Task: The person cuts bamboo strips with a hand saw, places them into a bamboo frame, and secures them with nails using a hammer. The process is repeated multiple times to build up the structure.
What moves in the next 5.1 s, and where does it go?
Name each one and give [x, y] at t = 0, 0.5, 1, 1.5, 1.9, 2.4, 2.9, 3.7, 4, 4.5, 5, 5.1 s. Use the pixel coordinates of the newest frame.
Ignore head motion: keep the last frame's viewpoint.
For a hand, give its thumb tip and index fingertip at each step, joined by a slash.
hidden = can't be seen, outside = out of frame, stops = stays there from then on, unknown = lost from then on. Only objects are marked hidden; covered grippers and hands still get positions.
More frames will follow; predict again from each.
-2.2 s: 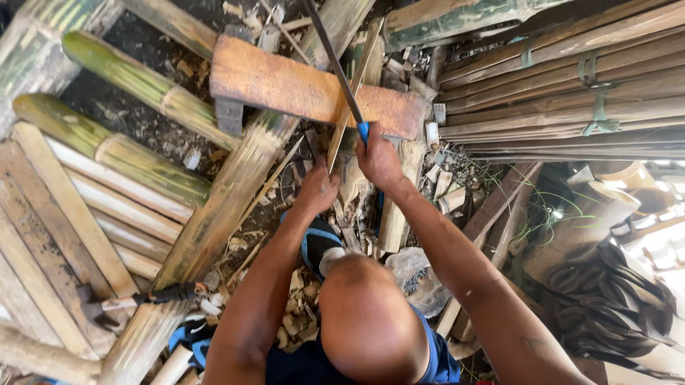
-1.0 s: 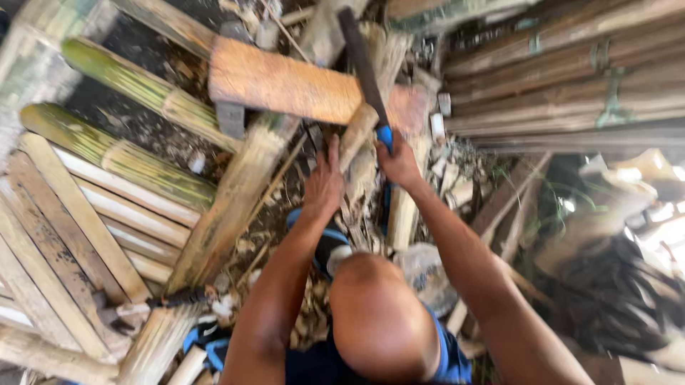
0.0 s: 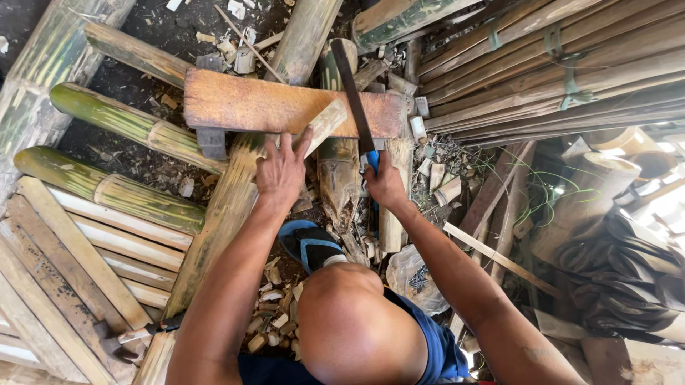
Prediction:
machete with blue handle: [355, 105] [371, 75] [388, 74] [402, 72] [359, 80] [359, 82] [363, 113] [313, 180] stops
green-streaked bamboo strip: [311, 137] [311, 138] [316, 142] [321, 140] [329, 148] [332, 148] [303, 147] outside outside outside outside outside
left hand: [297, 165]/[307, 128] [312, 145]/[305, 147] [319, 146]/[307, 142] [323, 150]/[314, 138] [316, 162]/[318, 137] [327, 162]/[322, 135] [286, 154]/[310, 128] outside outside outside outside outside
right hand: [369, 164]/[376, 155] [374, 156]/[385, 143] [382, 144]/[385, 140] [383, 141]/[393, 134] [375, 153]/[384, 143] [373, 145]/[382, 137] [367, 158]/[381, 141] outside outside outside outside outside

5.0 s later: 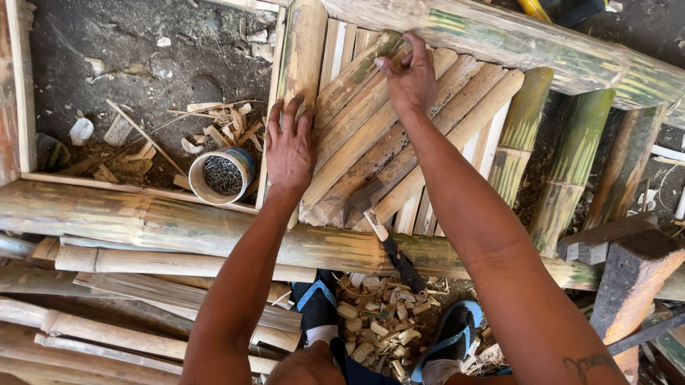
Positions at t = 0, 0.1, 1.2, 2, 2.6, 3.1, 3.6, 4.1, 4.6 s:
claw hammer: [382, 234] [382, 234] [391, 232] [438, 106] [413, 115] [457, 101] [429, 99] [436, 97] [432, 92]
green-streaked bamboo strip: [353, 77] [354, 74] [366, 68] [389, 50] [381, 61] [349, 89] stops
left hand: [315, 132]/[310, 106] [315, 132]/[310, 110] [222, 171]/[222, 173] [376, 50]/[384, 46] [372, 52]/[374, 42] [387, 48]/[386, 42] [384, 51]/[384, 41] [376, 56]/[387, 44] [371, 59]/[383, 49]
right hand: [378, 60]/[402, 30] [378, 61]/[400, 32] [368, 216]/[393, 173] [431, 108]/[425, 98] [406, 123]/[405, 122] [454, 110]/[460, 96] [434, 111]/[442, 104] [443, 110]/[448, 99] [434, 106]/[444, 98]

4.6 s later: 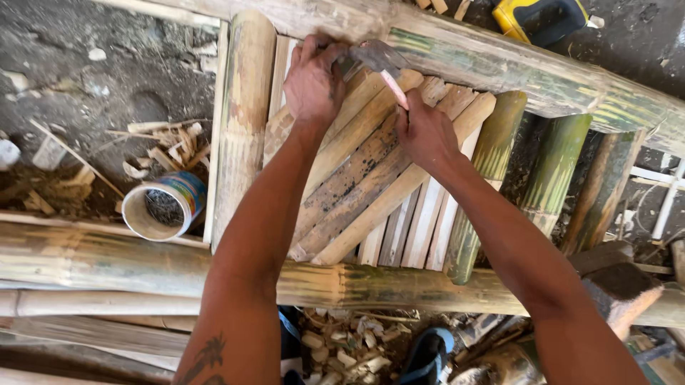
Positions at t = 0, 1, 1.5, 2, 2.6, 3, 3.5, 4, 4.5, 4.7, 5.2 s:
claw hammer: [400, 98] [381, 131] [325, 169] [329, 176] [329, 177] [327, 167] [335, 165] [339, 154] [345, 162] [328, 148] [326, 142]
green-streaked bamboo strip: [306, 96] [323, 106] [323, 106] [323, 106] [332, 92] stops
left hand: [332, 67]/[344, 56] [289, 105]/[294, 85] [176, 210]/[176, 204] [184, 207]/[176, 201] [293, 127]/[290, 127] [290, 126]/[285, 125] [292, 124]/[287, 123] [293, 141]/[242, 108] [290, 134]/[237, 109] [286, 134]/[234, 108] [260, 142]/[221, 109]
right hand: [401, 115]/[411, 106] [378, 161]/[376, 160] [314, 197]/[319, 196] [318, 203]/[322, 202] [322, 198]/[318, 195] [324, 194]/[325, 184] [330, 190]/[324, 187] [340, 174]/[333, 171] [328, 187]/[330, 182] [319, 179]/[326, 175] [324, 180]/[336, 171]

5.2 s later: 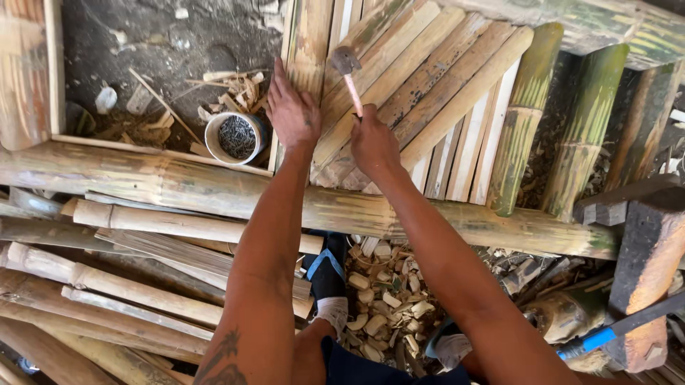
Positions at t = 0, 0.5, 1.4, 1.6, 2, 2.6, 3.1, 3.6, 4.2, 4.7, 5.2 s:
machete with blue handle: [634, 322] [634, 322] [634, 322] [634, 322] [634, 322] outside outside outside [674, 249] [670, 185] [457, 75]
claw hammer: [356, 104] [345, 152] stops
short bamboo strip: hidden hidden [684, 247] outside [677, 280] [636, 249] [632, 249] [635, 246] [630, 244] [572, 152] [317, 19]
left hand: [301, 91]/[272, 58] [454, 130]/[467, 118] [597, 253]/[604, 248] [617, 258]/[639, 245] [652, 275]/[655, 259] [623, 237]/[637, 230] [622, 235]/[637, 230] [628, 237]/[635, 232] [616, 230]/[629, 230] [519, 176]/[560, 135] [302, 61]/[293, 25]
right hand: [354, 124]/[364, 117] [487, 166]/[496, 150] [675, 247]/outside outside outside outside outside [684, 308]/outside [631, 297]/[639, 305] [620, 250]/[645, 239] [477, 143]/[480, 147]

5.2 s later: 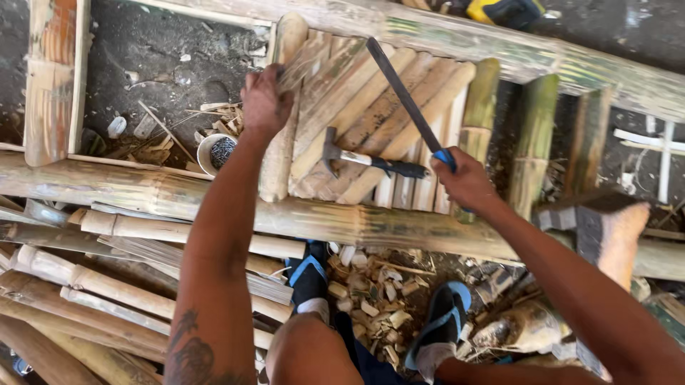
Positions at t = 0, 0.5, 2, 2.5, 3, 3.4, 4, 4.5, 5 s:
machete with blue handle: [411, 107] [389, 109] [330, 126] [330, 142] [364, 141] [474, 91] outside [662, 272] [643, 256]
short bamboo strip: [300, 64] [336, 63] [338, 57] [337, 52] [315, 69] [361, 78] [587, 265] [596, 264] [591, 260]
left hand: [287, 96]/[281, 69] [315, 101]/[316, 74] [305, 89]/[322, 66] [303, 83]/[320, 62] [301, 86]/[301, 75] [376, 71]/[374, 61] [560, 295]/[578, 240] [574, 262]/[569, 259] [576, 265]/[564, 261]
right hand: [431, 162]/[436, 166] [376, 149]/[380, 146] [320, 162]/[332, 148] [320, 191]/[330, 178] [364, 186]/[368, 172] [480, 171]/[486, 158] [611, 264]/[630, 273] [612, 325]/[632, 322] [610, 302]/[615, 302]

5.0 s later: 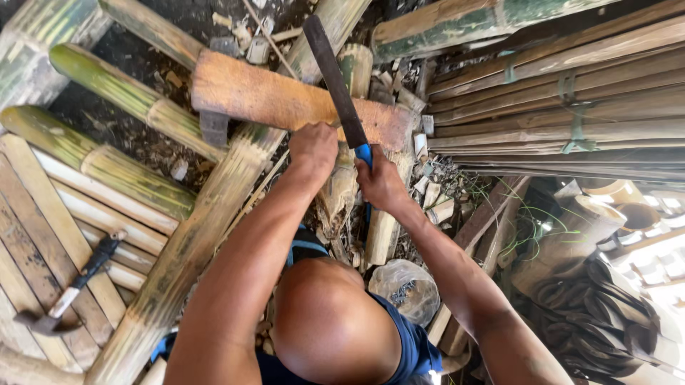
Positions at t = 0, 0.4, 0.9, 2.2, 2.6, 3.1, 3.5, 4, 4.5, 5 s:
machete with blue handle: [341, 98] [328, 104] [341, 113] [367, 125] [413, 125] [352, 120] [341, 121] [338, 146] stops
short bamboo strip: [330, 130] [335, 128] [331, 128] [349, 135] [347, 139] [341, 144] [337, 150] [231, 191] outside outside
left hand: [325, 146]/[318, 150] [330, 145]/[321, 151] [325, 151]/[319, 153] [335, 162]/[331, 161] [337, 164]/[331, 167] [331, 169]/[330, 168] [338, 165]/[332, 165] [207, 209]/[219, 167] outside outside
right hand: [356, 158]/[362, 151] [352, 154]/[359, 146] [358, 158]/[361, 147] [374, 164]/[383, 155] [370, 175]/[382, 166] [358, 173]/[372, 162] [357, 178]/[370, 173] [274, 157]/[267, 144] outside outside

